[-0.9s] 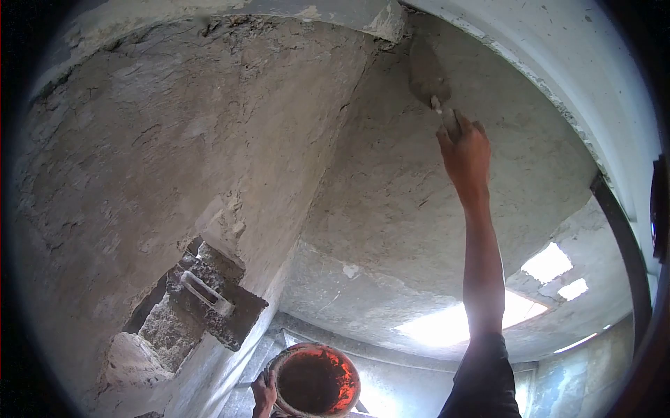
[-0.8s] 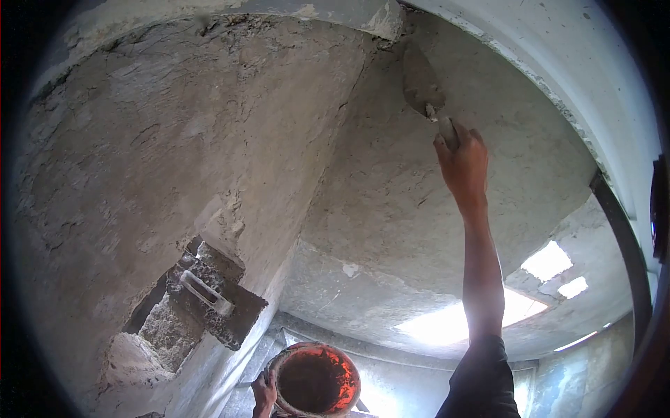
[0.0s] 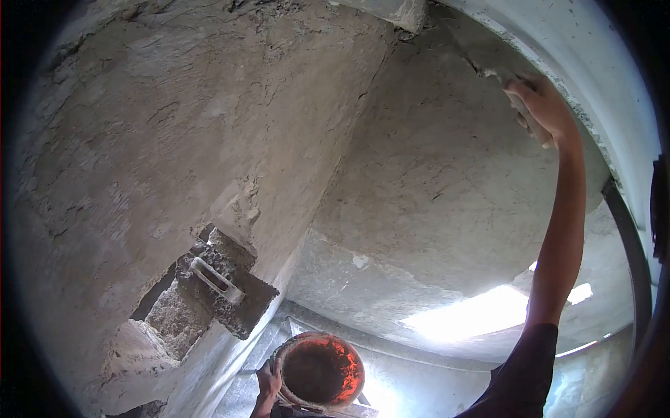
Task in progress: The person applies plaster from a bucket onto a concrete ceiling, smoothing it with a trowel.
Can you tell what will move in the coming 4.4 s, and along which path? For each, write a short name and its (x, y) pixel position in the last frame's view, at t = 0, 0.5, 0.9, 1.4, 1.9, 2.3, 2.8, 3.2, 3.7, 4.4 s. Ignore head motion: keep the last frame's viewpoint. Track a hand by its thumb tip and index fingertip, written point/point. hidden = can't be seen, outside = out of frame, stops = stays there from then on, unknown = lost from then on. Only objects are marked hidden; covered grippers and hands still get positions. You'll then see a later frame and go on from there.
orange plaster bucket: (318, 370) (317, 370) (317, 369) (320, 372) (346, 384) (361, 393) (357, 388) (333, 378) (324, 373) (317, 372)
pointed trowel: (476, 65) (457, 63) (429, 85) (368, 341) (360, 392) (360, 389) (357, 395) (394, 357) (515, 121) (484, 45)
left hand: (279, 360)/(274, 365) (278, 360)/(275, 368) (278, 361)/(275, 369) (282, 363)/(278, 364) (322, 366)/(309, 368) (346, 376)/(331, 375) (336, 370)/(323, 370) (297, 365)/(288, 363) (287, 362)/(281, 369) (281, 360)/(277, 366)
right hand: (510, 81)/(515, 78) (474, 107)/(485, 100) (429, 137)/(446, 120) (381, 366)/(389, 361) (377, 403)/(378, 399) (364, 402)/(368, 395) (375, 404)/(373, 401) (412, 378)/(413, 367) (517, 166)/(522, 140) (518, 85)/(516, 71)

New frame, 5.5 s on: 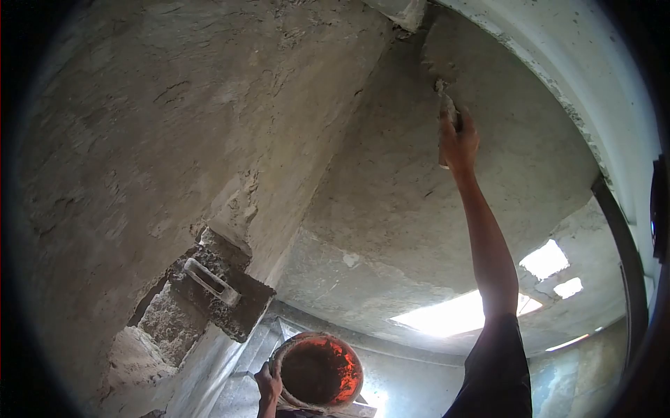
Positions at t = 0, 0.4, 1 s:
pointed trowel: (441, 69) (423, 88) (418, 86)
right hand: (443, 112)/(454, 108) (428, 133)/(437, 124) (425, 130)/(432, 123)

